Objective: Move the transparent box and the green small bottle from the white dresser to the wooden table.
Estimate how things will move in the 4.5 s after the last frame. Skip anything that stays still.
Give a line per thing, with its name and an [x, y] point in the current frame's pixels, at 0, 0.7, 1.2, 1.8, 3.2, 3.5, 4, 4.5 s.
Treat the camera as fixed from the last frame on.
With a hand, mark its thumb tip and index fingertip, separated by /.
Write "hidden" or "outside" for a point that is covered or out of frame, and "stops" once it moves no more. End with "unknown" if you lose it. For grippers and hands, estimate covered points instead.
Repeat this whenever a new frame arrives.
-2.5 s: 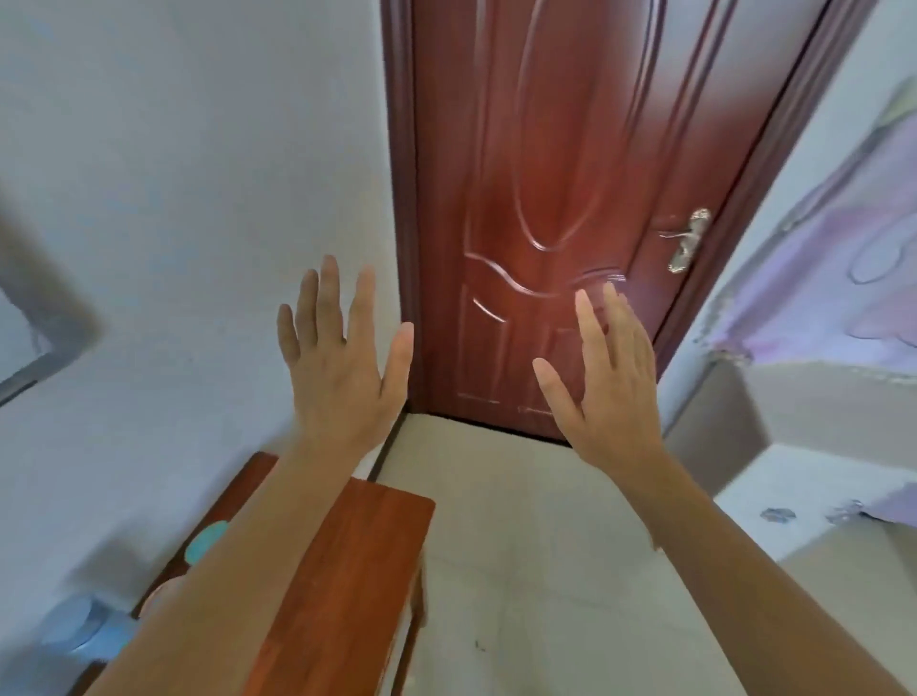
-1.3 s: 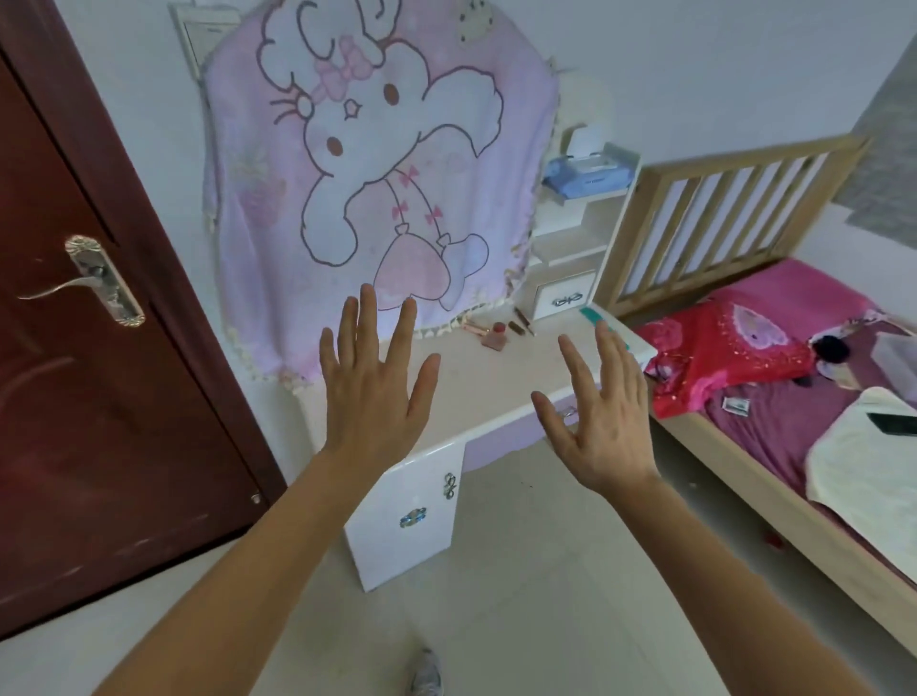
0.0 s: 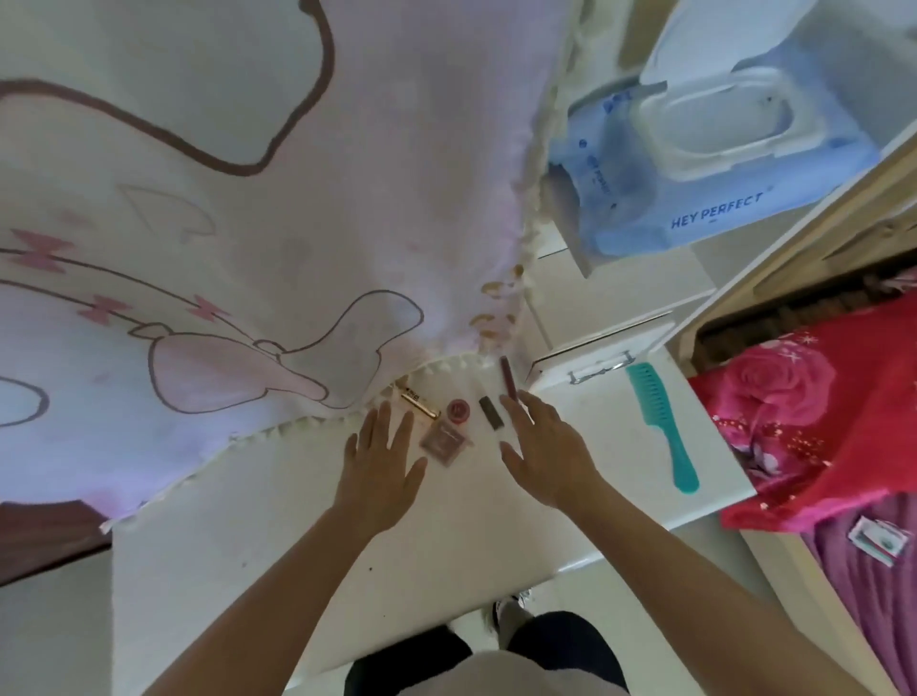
small transparent square box: [444, 442] [417, 468] [391, 465] outside hidden hidden hidden hidden
small olive green bottle: [490, 412] [478, 425] [497, 439] [233, 532] hidden hidden outside outside
left hand: [423, 452]/[404, 408] [425, 510]/[419, 474] [401, 482]/[380, 462] outside unknown
right hand: [502, 439]/[506, 392] [475, 439]/[480, 413] [493, 449]/[492, 425] [231, 544]/[218, 520] unknown

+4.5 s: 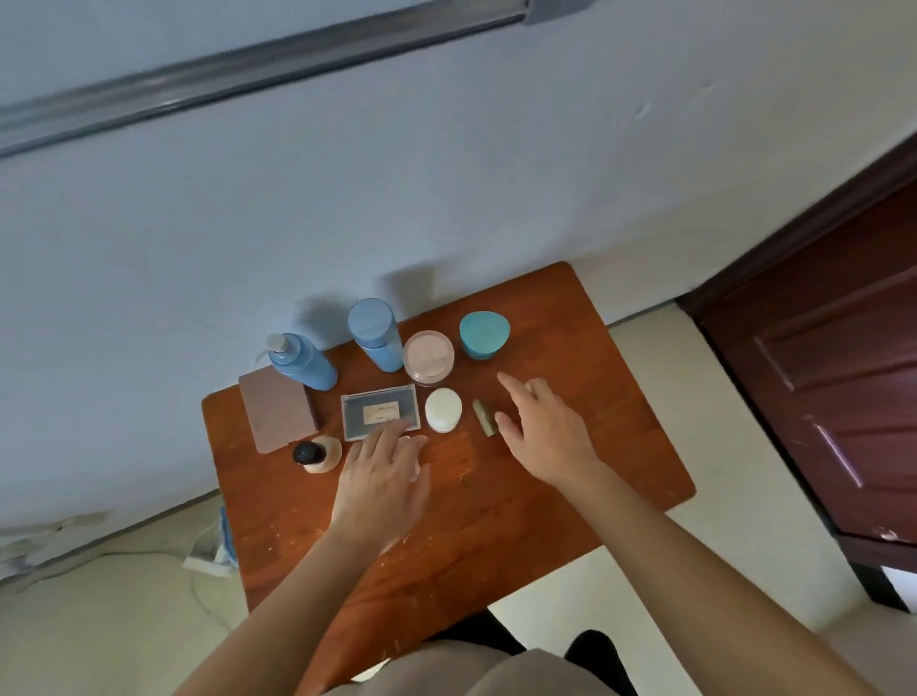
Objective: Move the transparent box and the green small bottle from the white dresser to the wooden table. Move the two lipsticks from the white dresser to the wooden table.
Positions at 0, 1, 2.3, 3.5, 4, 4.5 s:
left hand: [425, 469]/[419, 444] outside outside outside outside outside

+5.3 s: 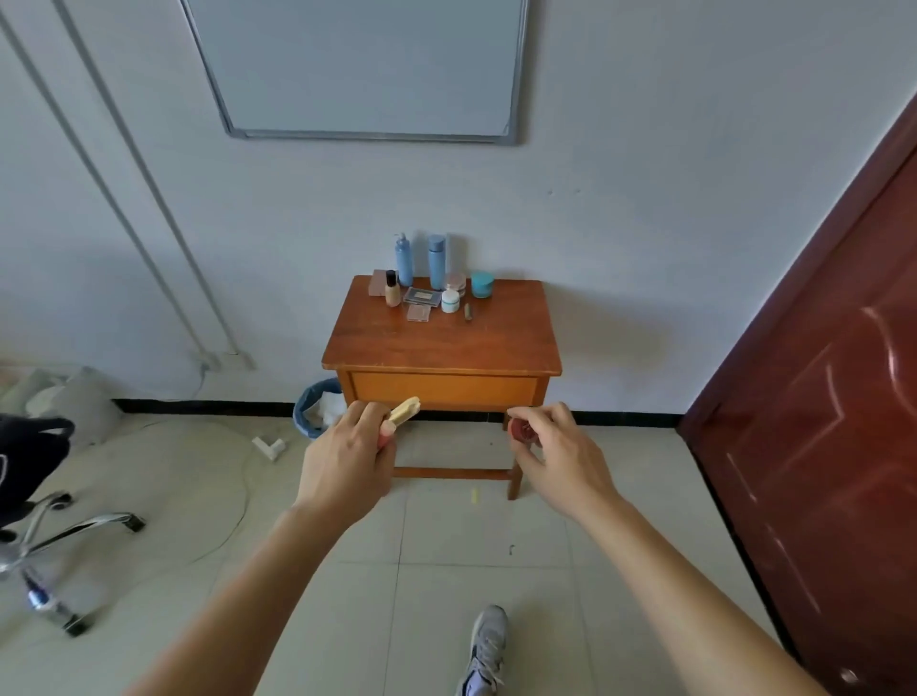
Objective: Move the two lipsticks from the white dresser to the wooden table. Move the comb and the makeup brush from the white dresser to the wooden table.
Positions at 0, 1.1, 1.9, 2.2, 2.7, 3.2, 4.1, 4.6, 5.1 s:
gold lipstick tube: [403, 412] [392, 299] [392, 310] stops
pink lipstick tube: [387, 428] [382, 285] [371, 287] [369, 285] [378, 290] hidden hidden hidden hidden
small round red cosmetic pot: [521, 429] [450, 296] [431, 320] stops
left hand: [386, 422]/[384, 428] [387, 297]/[383, 300] [383, 297]/[380, 308] [375, 302]/[370, 303] [382, 298]/[380, 300] [403, 293]/[394, 288] outside unknown
right hand: [515, 440]/[512, 412] [443, 291]/[446, 281] [424, 315]/[430, 306] [426, 317]/[432, 307] [427, 316]/[439, 303] [492, 321]/[506, 313] outside unknown

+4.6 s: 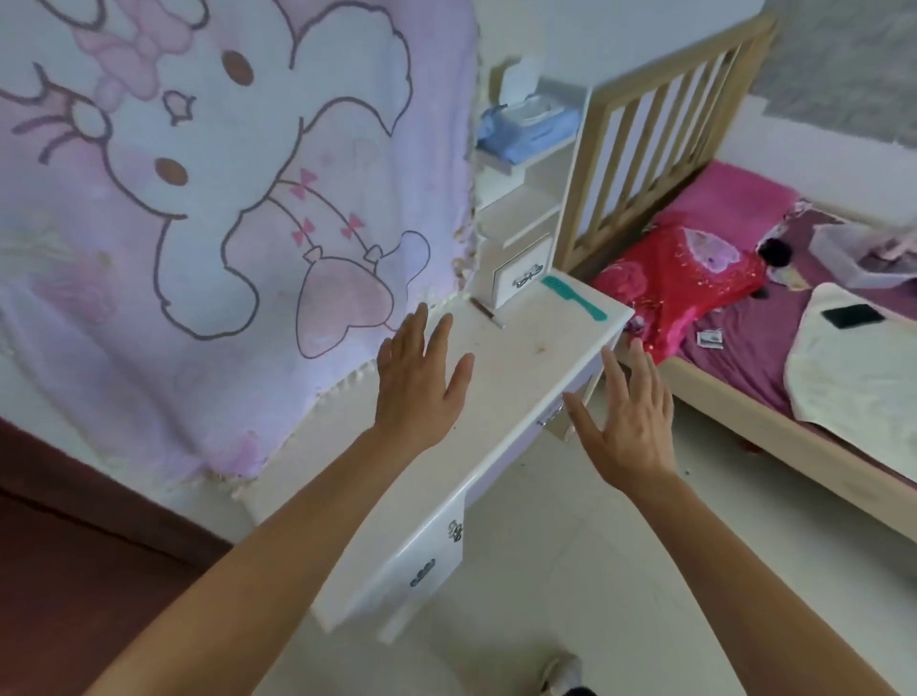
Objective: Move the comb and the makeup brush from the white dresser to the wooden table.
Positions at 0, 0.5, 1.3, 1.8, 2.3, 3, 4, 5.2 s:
teal comb: [575, 297] [575, 297] [568, 294] [579, 316] [548, 295] outside hidden hidden
slim reddish-brown makeup brush: [486, 311] [486, 311] [479, 306] [486, 323] [501, 333] outside hidden hidden
left hand: [465, 357]/[445, 323] [537, 277]/[510, 262] [508, 300]/[481, 297] [510, 316]/[486, 312] [543, 316]/[530, 318] outside unknown
right hand: [572, 392]/[612, 345] [615, 277]/[630, 255] [577, 290]/[579, 275] [584, 308]/[585, 297] [558, 292]/[555, 292] outside unknown

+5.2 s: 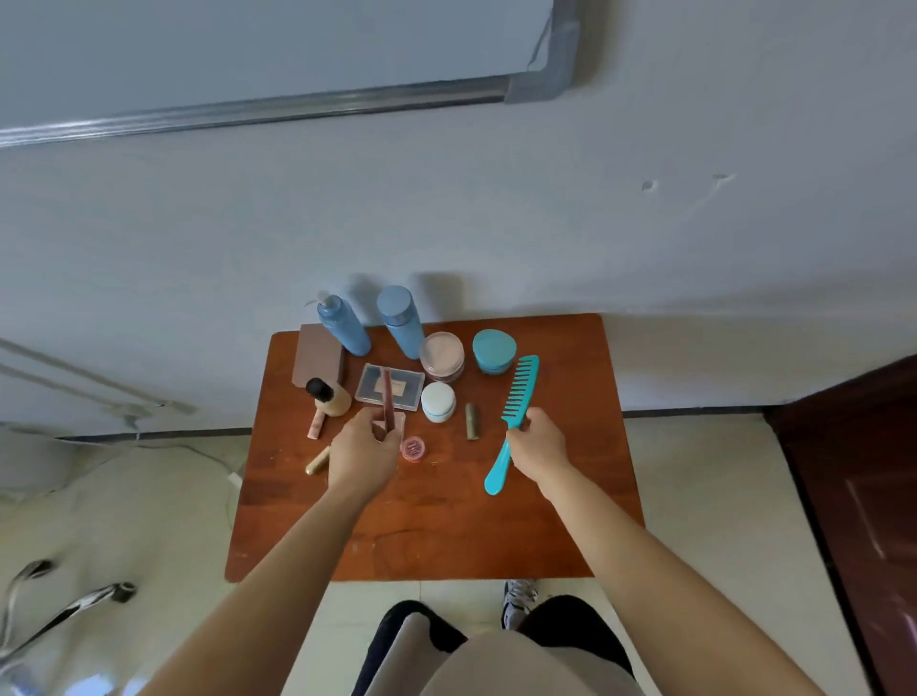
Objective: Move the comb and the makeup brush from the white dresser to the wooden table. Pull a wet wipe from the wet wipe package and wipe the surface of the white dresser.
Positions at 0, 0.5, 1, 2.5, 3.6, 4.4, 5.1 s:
teal comb: [513, 422] [495, 420] [492, 413] [475, 675] hidden hidden hidden
slim reddish-brown makeup brush: [387, 399] [389, 372] [392, 344] hidden hidden hidden hidden
left hand: [394, 423]/[388, 411] [395, 396]/[386, 382] [402, 372]/[397, 356] outside unknown
right hand: [509, 428]/[518, 416] [485, 443]/[522, 410] [479, 434]/[521, 401] unknown

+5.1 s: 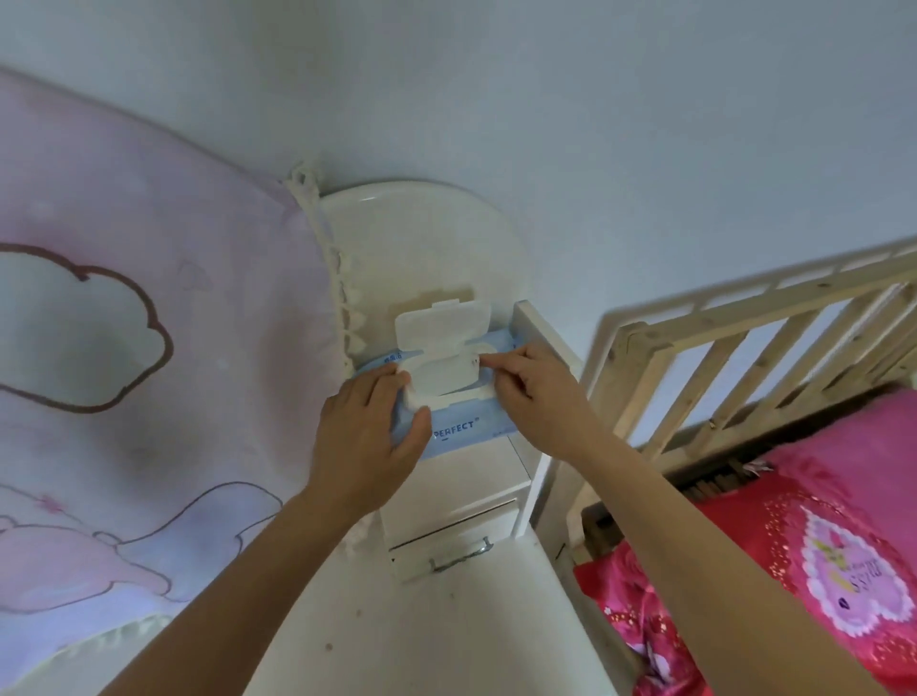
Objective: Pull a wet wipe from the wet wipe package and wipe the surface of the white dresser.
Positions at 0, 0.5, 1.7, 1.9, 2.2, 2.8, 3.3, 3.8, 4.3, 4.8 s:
blue wet wipe package: [450, 397] [470, 392] [456, 396] [457, 398] [456, 399] stops
left hand: [423, 410]/[403, 383] [473, 369]/[437, 370] [374, 375]/[377, 382] [374, 377]/[378, 384] [374, 378]/[377, 384] [372, 378]/[375, 384] [372, 378]/[376, 382] [369, 377]/[377, 385] [371, 369]/[378, 377] [372, 383]/[378, 390]
right hand: [502, 369]/[478, 355] [511, 362]/[493, 357] [451, 383]/[439, 379] [453, 384]/[447, 385] [446, 382]/[441, 379] [452, 381]/[444, 383] [450, 371]/[450, 371] [451, 366]/[455, 370] [446, 362]/[456, 375] [448, 365]/[446, 359]

